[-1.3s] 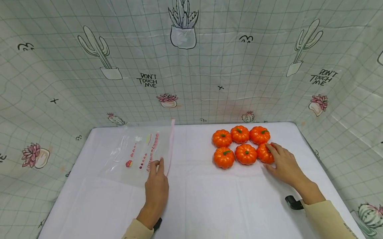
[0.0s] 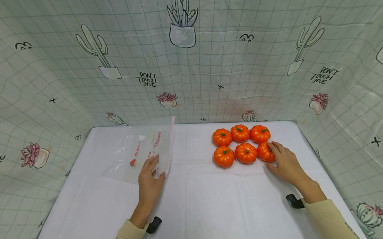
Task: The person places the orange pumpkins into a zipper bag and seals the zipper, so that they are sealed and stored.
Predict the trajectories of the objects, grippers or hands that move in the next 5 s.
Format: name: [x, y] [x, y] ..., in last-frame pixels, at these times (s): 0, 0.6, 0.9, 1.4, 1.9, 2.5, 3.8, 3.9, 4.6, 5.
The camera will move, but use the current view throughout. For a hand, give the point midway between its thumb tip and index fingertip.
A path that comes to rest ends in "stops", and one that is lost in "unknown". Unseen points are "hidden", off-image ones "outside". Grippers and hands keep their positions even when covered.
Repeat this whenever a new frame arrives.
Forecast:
small orange pumpkin: [266, 152] [266, 152] [266, 152] [266, 152] [267, 151] [268, 152] [234, 152] [231, 152] [214, 153] [202, 153]

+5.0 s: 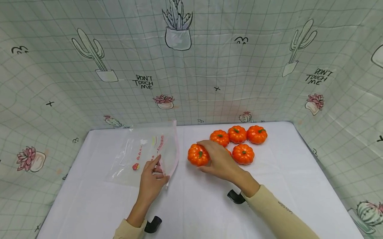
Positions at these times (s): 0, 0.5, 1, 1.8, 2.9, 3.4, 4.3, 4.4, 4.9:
small orange pumpkin: [199, 155] [186, 155] [178, 158] [173, 160] [170, 160] stops
right hand: [199, 155] [187, 156] [179, 158] [173, 160] [171, 161] [193, 155] [239, 151] [241, 152] [245, 155]

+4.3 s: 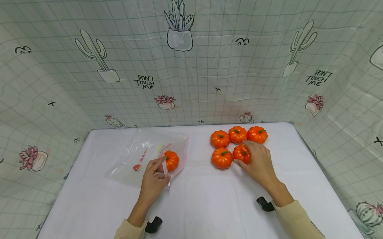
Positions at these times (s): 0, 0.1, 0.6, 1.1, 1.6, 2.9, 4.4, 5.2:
small orange pumpkin: [242, 154] [242, 154] [242, 154] [243, 154] [243, 153] [227, 154] [189, 161] [184, 163]
right hand: [240, 152] [242, 152] [246, 155] [246, 156] [245, 154] [229, 155] [191, 162] [186, 164]

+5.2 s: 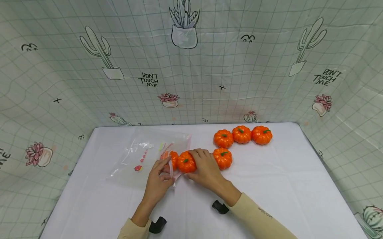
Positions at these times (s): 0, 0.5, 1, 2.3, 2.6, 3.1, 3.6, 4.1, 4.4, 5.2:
small orange pumpkin: [171, 160] [164, 160] [163, 161] [160, 160] [157, 160] [153, 161] stops
small orange pumpkin: [187, 162] [183, 162] [183, 163] [181, 161] [179, 159] [176, 157] stops
right hand: [189, 163] [185, 162] [186, 163] [184, 161] [182, 159] [181, 157] [192, 162] [219, 158] [227, 159] [224, 158]

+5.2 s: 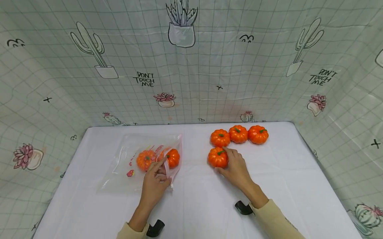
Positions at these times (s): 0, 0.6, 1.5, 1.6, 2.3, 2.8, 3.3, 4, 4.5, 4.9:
small orange pumpkin: [170, 158] [170, 158] [170, 158] [170, 158] [170, 158] [168, 159] [164, 157] [160, 153] [160, 153] [157, 150]
small orange pumpkin: [218, 157] [217, 157] [203, 163] [200, 163] [187, 165] [181, 168] [177, 168] [174, 169] stops
right hand: [221, 158] [219, 157] [204, 162] [202, 163] [189, 164] [183, 167] [178, 168] [174, 167] stops

